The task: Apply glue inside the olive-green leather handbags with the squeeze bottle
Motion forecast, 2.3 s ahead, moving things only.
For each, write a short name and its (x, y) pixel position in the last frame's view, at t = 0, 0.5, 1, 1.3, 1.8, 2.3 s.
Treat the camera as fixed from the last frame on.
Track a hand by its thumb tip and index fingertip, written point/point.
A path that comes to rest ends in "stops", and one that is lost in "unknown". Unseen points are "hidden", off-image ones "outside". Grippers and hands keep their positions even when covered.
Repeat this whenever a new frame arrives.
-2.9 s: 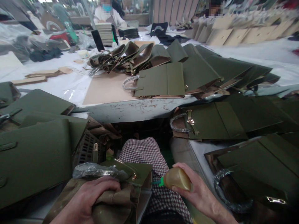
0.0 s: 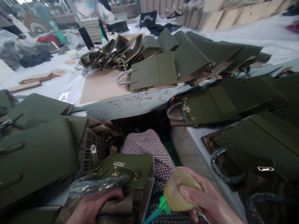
squeeze glue bottle with green nozzle: (180, 190) (179, 184) (181, 186) (178, 183) (176, 177) (177, 171)
right hand: (180, 186)/(173, 184) (179, 178)/(172, 179) (179, 177)/(172, 182) (177, 177)/(172, 178) (173, 173)/(169, 169) (173, 167)/(173, 162)

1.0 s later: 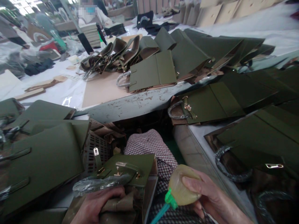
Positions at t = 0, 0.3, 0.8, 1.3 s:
squeeze glue bottle with green nozzle: (184, 186) (181, 183) (179, 177) (180, 170)
left hand: (121, 211)/(125, 197) (122, 213)/(125, 199) (125, 217)/(126, 202) (124, 210)/(126, 201)
right hand: (182, 177)/(175, 183) (180, 177)/(175, 178) (175, 174)/(172, 169) (175, 167)/(175, 161)

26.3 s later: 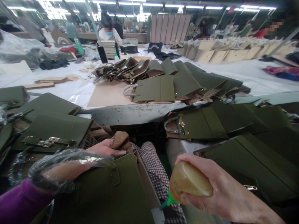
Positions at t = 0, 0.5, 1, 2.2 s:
squeeze glue bottle with green nozzle: (189, 182) (189, 185) (195, 163) (157, 153)
olive-green leather handbag: hidden hidden (114, 184) (109, 165)
right hand: (181, 192)/(176, 166) (185, 192)/(178, 174) (198, 159)/(186, 154) (153, 154)/(156, 147)

